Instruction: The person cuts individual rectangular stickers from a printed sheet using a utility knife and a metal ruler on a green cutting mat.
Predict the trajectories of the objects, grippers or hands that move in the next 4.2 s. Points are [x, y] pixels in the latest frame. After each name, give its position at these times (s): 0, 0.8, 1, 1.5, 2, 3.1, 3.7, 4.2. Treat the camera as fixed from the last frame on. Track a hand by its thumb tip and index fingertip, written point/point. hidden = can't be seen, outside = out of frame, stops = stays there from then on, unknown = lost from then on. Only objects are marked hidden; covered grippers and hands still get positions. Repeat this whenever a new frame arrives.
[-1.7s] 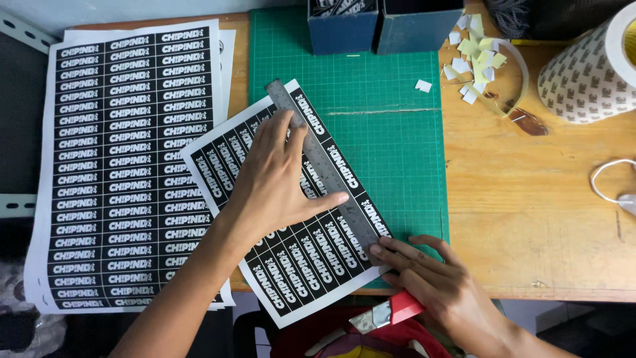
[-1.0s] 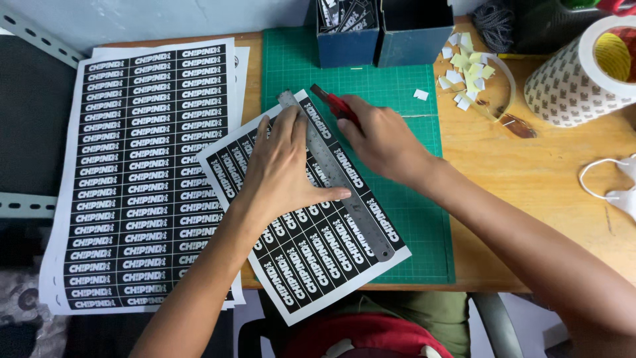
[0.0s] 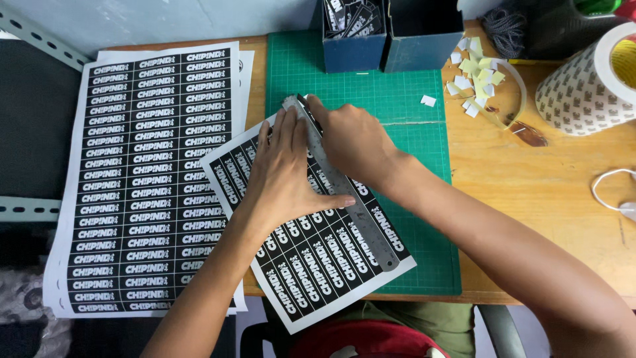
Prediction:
red utility knife: [312, 115] [312, 120] [310, 119] [315, 135] [327, 151] [354, 195] [367, 213] [366, 212]
left hand: [355, 205]/[301, 116] [355, 204]/[302, 117] [355, 204]/[302, 117] [354, 205]/[299, 119] [352, 203]/[300, 121] [357, 210]/[298, 118] [356, 206]/[298, 119] [353, 201]/[323, 159]
right hand: [340, 133]/[312, 97] [339, 142]/[308, 99] [343, 146]/[311, 102] [344, 157]/[314, 120] [355, 178]/[328, 135] [373, 234]/[358, 189] [405, 261]/[371, 207] [402, 256]/[369, 205]

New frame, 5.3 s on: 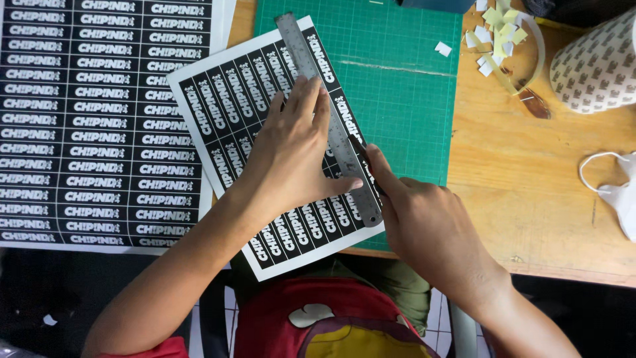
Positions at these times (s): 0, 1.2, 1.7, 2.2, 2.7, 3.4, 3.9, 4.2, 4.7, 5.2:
red utility knife: [370, 169] hidden [388, 215] [397, 243] stops
left hand: [369, 188]/[323, 90] [366, 199]/[320, 108] [368, 195]/[327, 91] [373, 199]/[329, 96] [377, 207]/[331, 105] stops
right hand: [384, 198]/[370, 148] [411, 268]/[388, 208] [415, 272]/[394, 215] [413, 268]/[396, 211] stops

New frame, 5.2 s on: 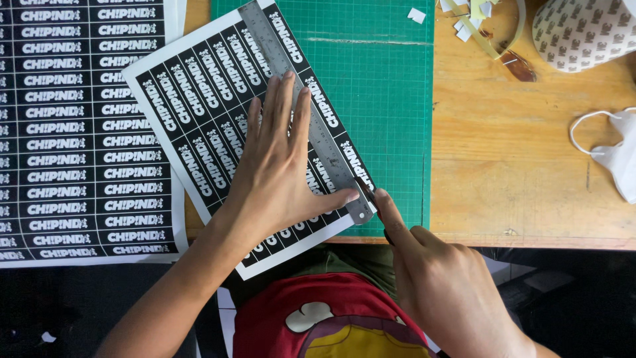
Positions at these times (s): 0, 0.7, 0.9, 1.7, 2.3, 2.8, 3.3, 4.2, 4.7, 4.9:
red utility knife: [387, 234] [388, 231] [390, 231] [390, 230] [381, 222] [391, 238] [442, 181] [447, 70] stops
metal ruler: [308, 113] [309, 114] [309, 113] [311, 112] [309, 113] [309, 114] [314, 120] [314, 119] [316, 131] [319, 143]
partly cut sticker sheet: [255, 139] [256, 139] [256, 139] [257, 136] [255, 137] [258, 138] [262, 148] [265, 146] [266, 149] [266, 154]
left hand: [362, 194]/[304, 88] [363, 197]/[304, 85] [363, 196]/[304, 86] [363, 196]/[306, 87] [364, 196]/[305, 88] [359, 195]/[305, 89] [362, 196]/[309, 92] [274, 30]/outside [265, 32]/outside [258, 25]/outside
right hand: [402, 253]/[382, 195] [406, 253]/[382, 191] [407, 249]/[382, 188] [405, 253]/[382, 190] [408, 256]/[380, 194] [432, 303]/[398, 236] [440, 213]/[436, 156] [283, 19]/outside outside [270, 10]/outside

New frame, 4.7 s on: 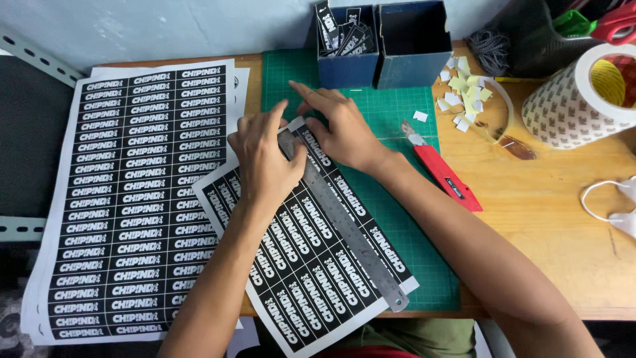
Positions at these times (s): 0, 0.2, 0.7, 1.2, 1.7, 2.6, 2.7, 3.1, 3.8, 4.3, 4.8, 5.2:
metal ruler: [342, 217] [345, 226] [348, 234] [341, 241] [341, 241] [342, 239] [341, 240] [342, 242] [340, 241] [346, 243] stops
narrow black sticker strip: hidden hidden [357, 201] [354, 195] [352, 193] [360, 194] [361, 194] [355, 190] [365, 203] [359, 168] [351, 175] [318, 189]
left hand: [297, 145]/[286, 104] [292, 140]/[292, 106] [286, 130]/[289, 129] [281, 126]/[286, 128] [278, 124]/[283, 128] [279, 124]/[284, 125] [277, 123]/[284, 125] [276, 126]/[280, 127] [279, 122]/[285, 123] [268, 117]/[273, 104] [304, 157]/[311, 144] [314, 185]/[304, 180]
right hand: [305, 122]/[291, 83] [300, 130]/[292, 87] [305, 121]/[303, 118] [313, 135]/[318, 139] [330, 169]/[335, 164] [346, 179]/[342, 178] [349, 191]/[349, 184] [349, 190]/[349, 187] [363, 203]/[361, 195] [360, 169]/[355, 149] [347, 162]/[336, 155] [333, 180]/[324, 171]

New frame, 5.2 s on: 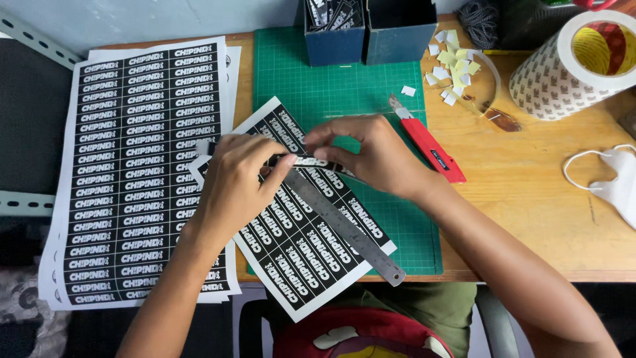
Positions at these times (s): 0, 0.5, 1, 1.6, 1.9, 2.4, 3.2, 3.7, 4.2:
red utility knife: [428, 143] [428, 143] [428, 143] [428, 143] [428, 143] [417, 136] [373, 128] [372, 133] [372, 134]
metal ruler: [329, 213] [329, 198] [393, 186] [360, 184] [358, 186] [354, 191] [368, 183] [378, 175] [377, 174]
narrow black sticker strip: [301, 161] [268, 158] [259, 158] [279, 185] [280, 194] [277, 196] [286, 195] [293, 188] [295, 186]
left hand: [296, 157]/[289, 154] [259, 158]/[256, 162] [244, 159]/[243, 164] [327, 204]/[322, 175] [337, 213]/[325, 184] [355, 186]/[338, 158] [368, 195]/[352, 163] [372, 189]/[356, 152] [374, 194]/[355, 154]
right hand: [314, 152]/[305, 143] [354, 212]/[338, 183] [401, 206]/[402, 188] [367, 196]/[358, 164] [364, 201]/[358, 171] [416, 154]/[431, 133] [361, 151]/[378, 125] [355, 152]/[380, 130] [356, 151]/[381, 130]

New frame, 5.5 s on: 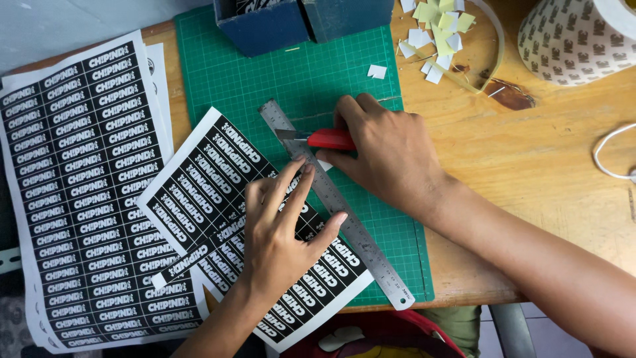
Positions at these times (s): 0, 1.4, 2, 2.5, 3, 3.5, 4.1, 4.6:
red utility knife: [333, 140] [340, 202] [375, 170] [377, 167] [377, 167] [378, 168] [341, 195] [332, 185]
narrow black sticker strip: [245, 221] [231, 231] [234, 227] [240, 223] [241, 222] [241, 222] [230, 229] [227, 231]
right hand: [320, 155]/[346, 128] [351, 220]/[332, 163] [376, 194]/[372, 135] [380, 193]/[374, 133] [381, 193]/[375, 135] [380, 193]/[374, 134] [351, 222]/[337, 165] [356, 216]/[338, 169]

